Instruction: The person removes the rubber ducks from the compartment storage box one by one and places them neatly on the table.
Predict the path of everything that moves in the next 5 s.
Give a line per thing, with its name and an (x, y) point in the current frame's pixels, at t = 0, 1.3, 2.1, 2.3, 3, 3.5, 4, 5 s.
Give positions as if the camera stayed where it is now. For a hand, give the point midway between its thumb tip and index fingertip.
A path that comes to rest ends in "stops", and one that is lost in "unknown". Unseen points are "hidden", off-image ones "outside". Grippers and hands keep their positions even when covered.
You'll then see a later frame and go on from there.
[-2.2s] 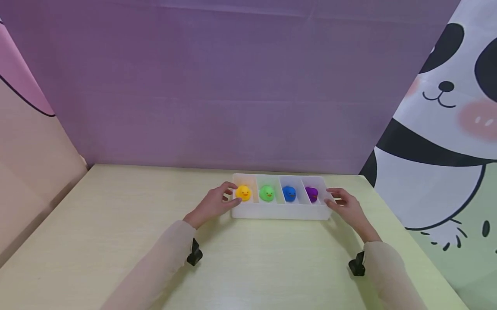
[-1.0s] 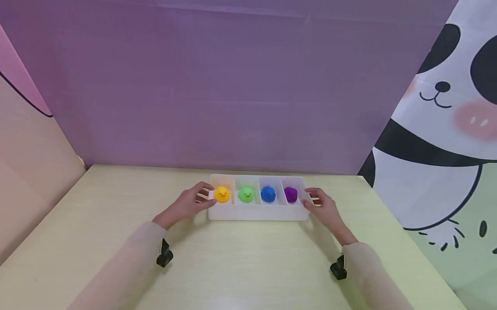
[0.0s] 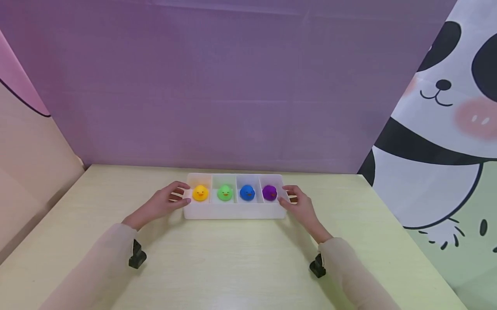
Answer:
right hand: (289, 192) (281, 192) (284, 185) (285, 180) (279, 180) (274, 185) (273, 188) (272, 191)

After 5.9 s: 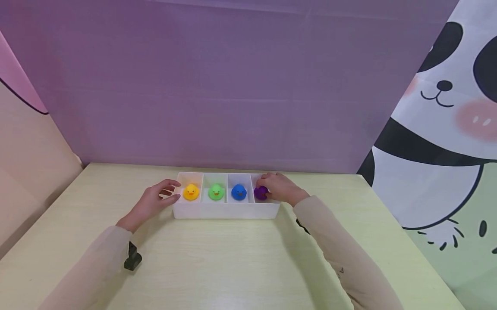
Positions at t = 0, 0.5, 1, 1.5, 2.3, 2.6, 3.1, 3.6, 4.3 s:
purple rubber duck: (261, 193) (261, 190) (263, 183) (270, 177) (290, 185) (291, 192) (290, 200) stops
right hand: (271, 191) (272, 189) (274, 183) (279, 178) (300, 185) (301, 192) (300, 200) stops

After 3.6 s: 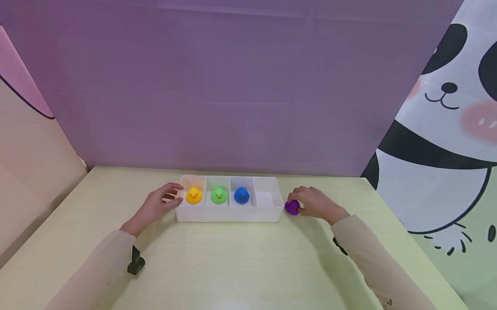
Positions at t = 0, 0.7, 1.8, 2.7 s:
right hand: (302, 206) (303, 203) (287, 186) (257, 190)

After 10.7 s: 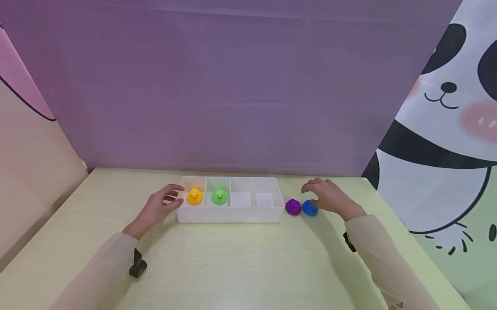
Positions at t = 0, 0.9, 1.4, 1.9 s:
right hand: (314, 196) (285, 187) (267, 187) (248, 188)

